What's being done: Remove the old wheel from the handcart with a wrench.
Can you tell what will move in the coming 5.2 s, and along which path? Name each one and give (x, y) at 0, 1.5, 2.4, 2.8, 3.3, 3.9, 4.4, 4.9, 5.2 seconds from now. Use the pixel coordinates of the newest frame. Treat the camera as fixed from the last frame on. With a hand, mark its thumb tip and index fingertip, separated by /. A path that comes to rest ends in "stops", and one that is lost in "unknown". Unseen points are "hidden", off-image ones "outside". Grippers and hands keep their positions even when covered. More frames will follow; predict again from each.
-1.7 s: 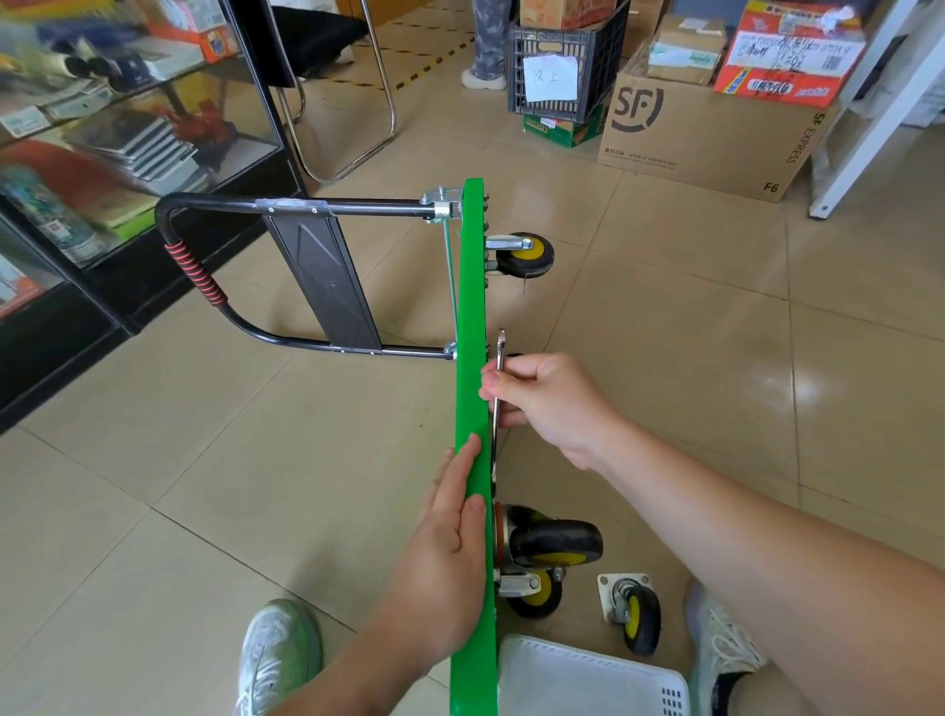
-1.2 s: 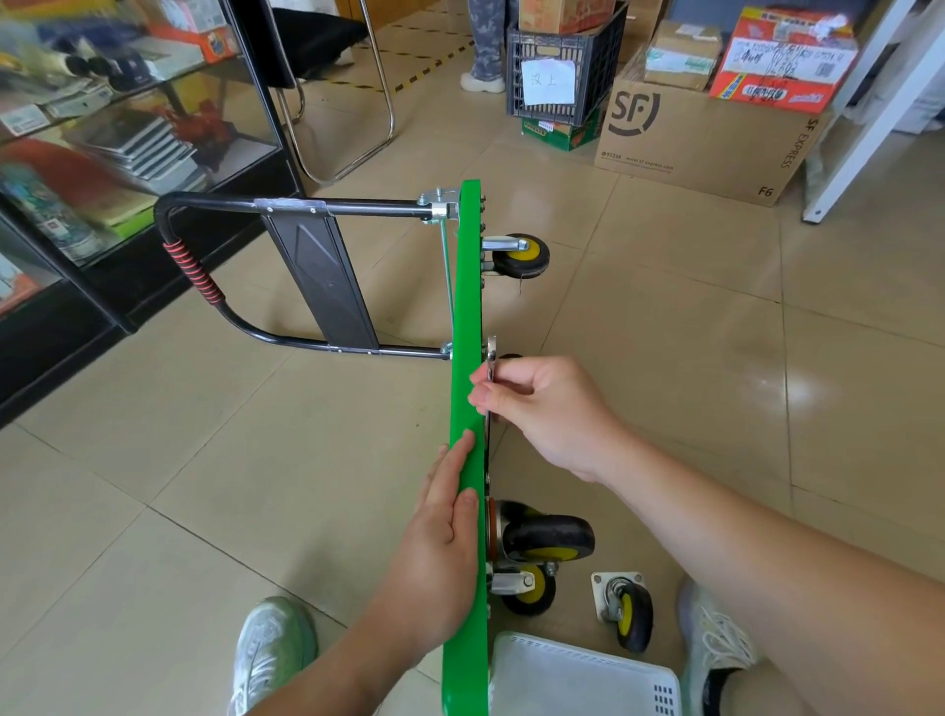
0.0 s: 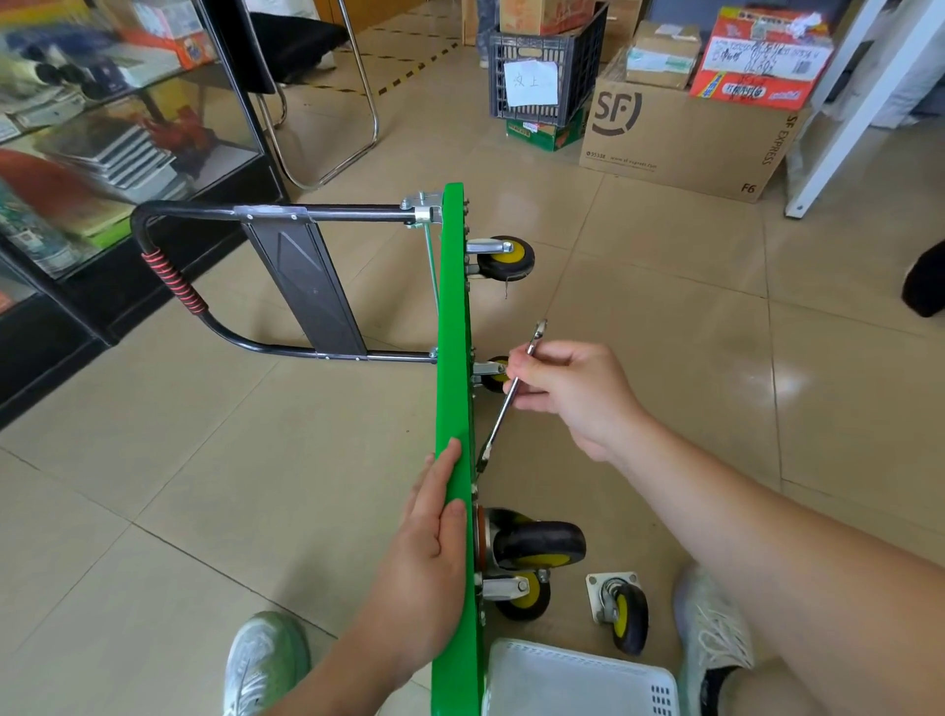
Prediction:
silver wrench: (511, 396) (488, 405) (499, 393) (486, 394) (485, 417) (483, 414) (499, 427) (490, 402) (486, 408)
right hand: (508, 362)/(506, 358) (477, 377)/(478, 375) (492, 364)/(489, 360) (474, 364)/(473, 365) (471, 389)/(473, 387) (473, 386)/(469, 375) (493, 423)/(486, 401) (482, 366)/(480, 367) (474, 376)/(471, 376)

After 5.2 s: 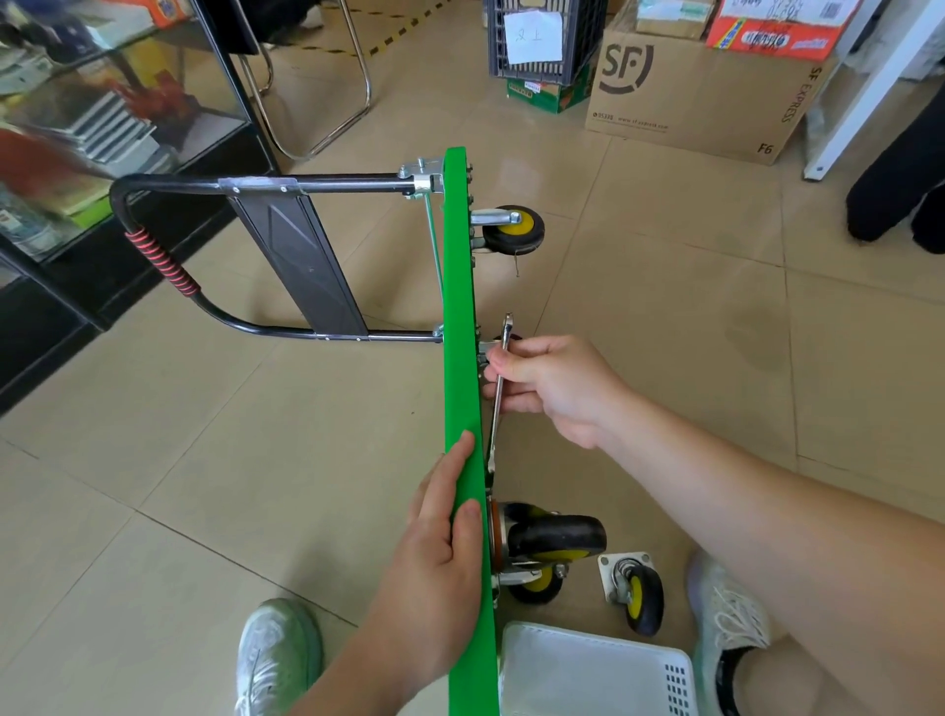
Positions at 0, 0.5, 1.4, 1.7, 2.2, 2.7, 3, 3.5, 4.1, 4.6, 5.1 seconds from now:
silver wrench: (499, 396) (493, 401) (518, 380) (493, 396) (497, 405) (512, 521) (536, 399) (494, 395) (506, 444) (526, 430) (498, 396)
right hand: (486, 362)/(482, 362) (478, 376)/(475, 363) (517, 346)/(512, 335) (481, 368)/(477, 360) (486, 389)/(479, 376) (499, 515)/(489, 485) (536, 379)/(532, 351) (482, 369)/(478, 362) (495, 457)/(485, 431) (520, 430)/(513, 398) (487, 369)/(482, 363)

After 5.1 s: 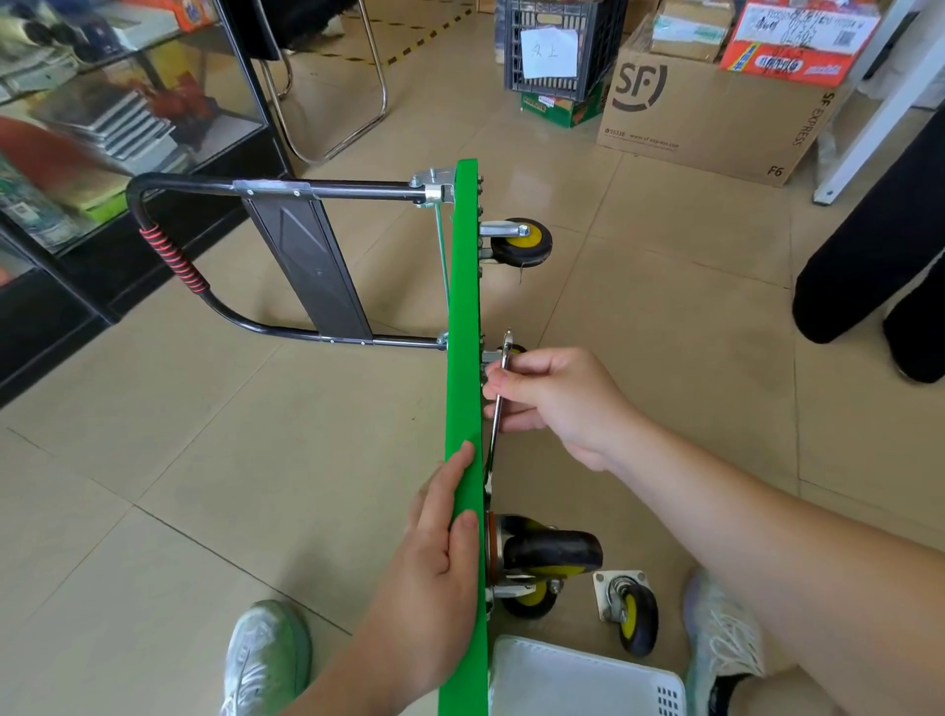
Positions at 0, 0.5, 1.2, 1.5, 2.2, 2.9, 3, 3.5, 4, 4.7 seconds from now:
silver wrench: (499, 407) (501, 437) (523, 427) (511, 394) (505, 409) (498, 406) (498, 405) (494, 413) (518, 559) (516, 401)
right hand: (489, 380)/(485, 374) (494, 426)/(487, 405) (520, 417)/(517, 396) (506, 367)/(502, 355) (496, 374)/(496, 375) (490, 377)/(489, 377) (487, 378)/(483, 379) (487, 383)/(479, 384) (510, 555)/(496, 520) (516, 373)/(510, 365)

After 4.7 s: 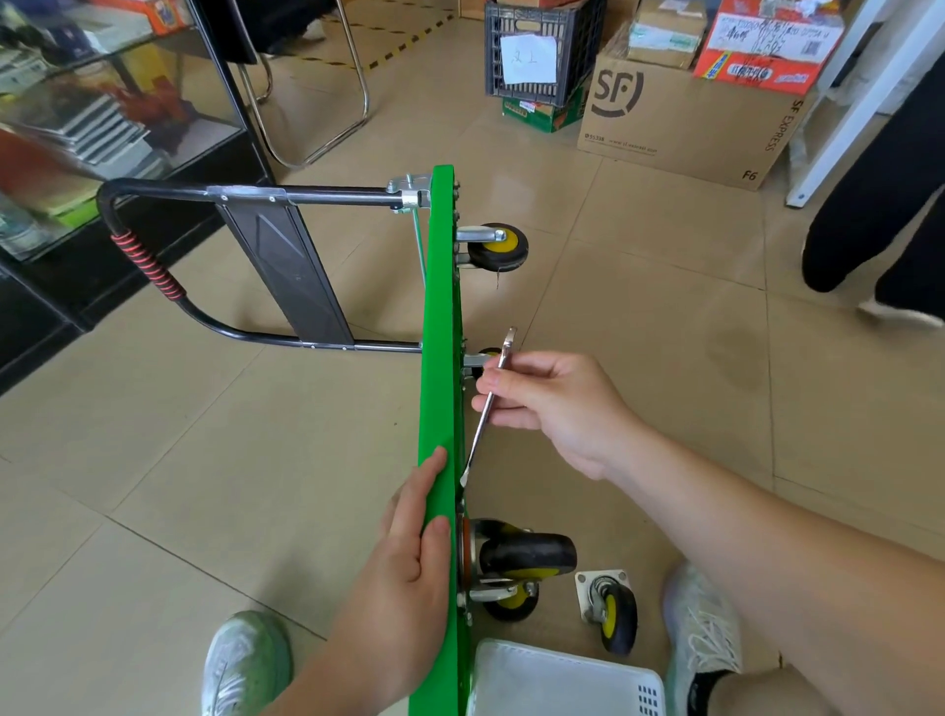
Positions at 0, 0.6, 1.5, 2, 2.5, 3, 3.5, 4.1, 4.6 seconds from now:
silver wrench: (487, 406) (468, 403) (477, 446) (524, 462) (497, 411) (478, 403) (485, 469) (493, 418) (482, 439)
green handcart: (439, 396) (437, 397) (437, 406) (444, 417) (444, 404) (443, 401) (445, 406) (444, 410) (442, 427)
right hand: (486, 378)/(481, 370) (462, 380)/(455, 368) (473, 447)/(462, 424) (524, 469)/(515, 439) (494, 382)/(490, 371) (472, 383)/(465, 371) (479, 491)/(468, 460) (491, 391)/(487, 373) (473, 425)/(467, 402)

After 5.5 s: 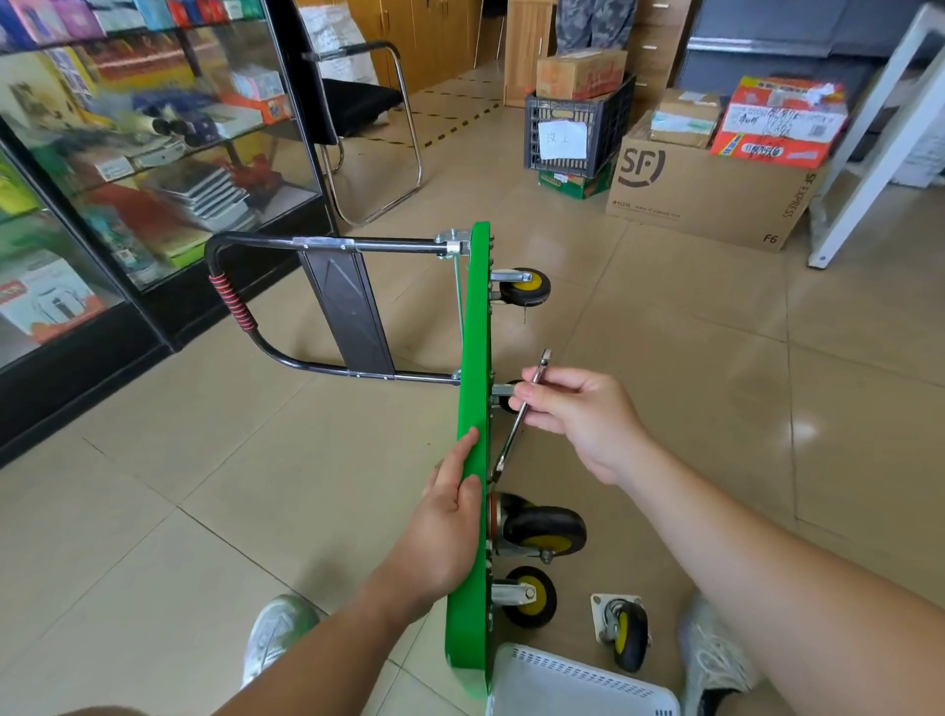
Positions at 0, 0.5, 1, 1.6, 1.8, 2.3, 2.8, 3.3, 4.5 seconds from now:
silver wrench: (521, 415) (510, 403) (502, 406) (537, 394) (527, 410) (498, 430) stops
green handcart: (474, 413) (475, 410) (474, 407) (480, 404) (480, 400) (476, 388) (474, 393) stops
right hand: (521, 393)/(522, 375) (506, 380)/(505, 367) (494, 388)/(492, 372) (536, 380)/(535, 360) (524, 390)/(525, 376) (490, 414)/(488, 408) (488, 410)/(481, 406) (489, 413)/(479, 407) (492, 428)/(483, 414)

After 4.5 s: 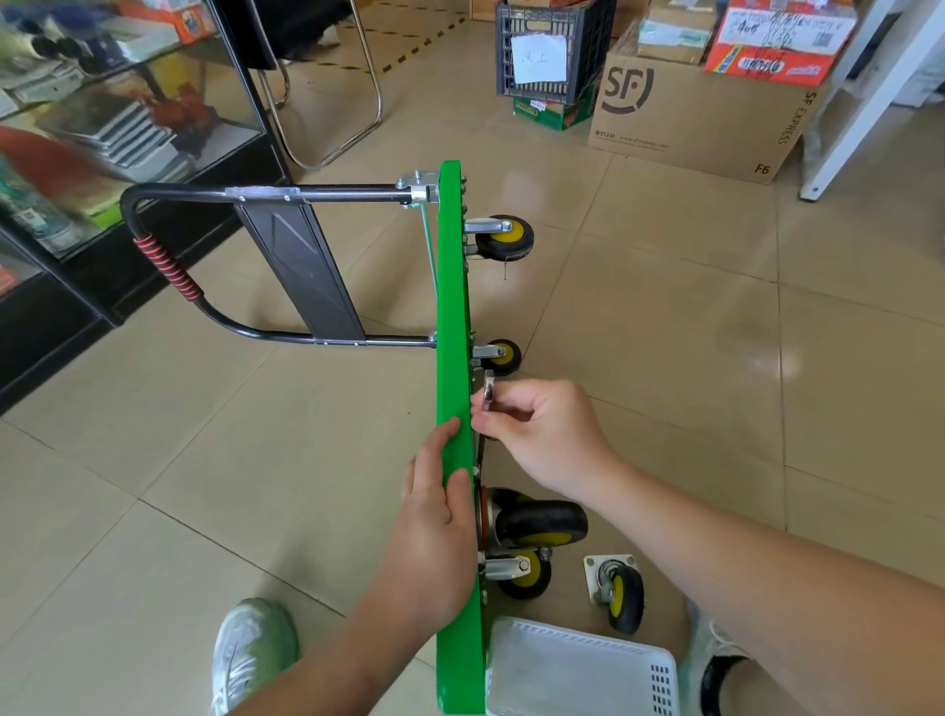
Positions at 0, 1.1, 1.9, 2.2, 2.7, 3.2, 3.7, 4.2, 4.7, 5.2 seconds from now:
silver wrench: (484, 425) (481, 407) (486, 415) (492, 432) (502, 386) (483, 401) (483, 408) stops
green handcart: (453, 384) (452, 365) stops
right hand: (476, 419)/(464, 406) (470, 388)/(462, 387) (479, 412)/(471, 394) (481, 441)/(478, 418) (498, 362)/(497, 348) (474, 375)/(471, 370) (473, 383)/(466, 378) (475, 392)/(466, 391) (472, 400)/(465, 397) (471, 400)/(462, 390)

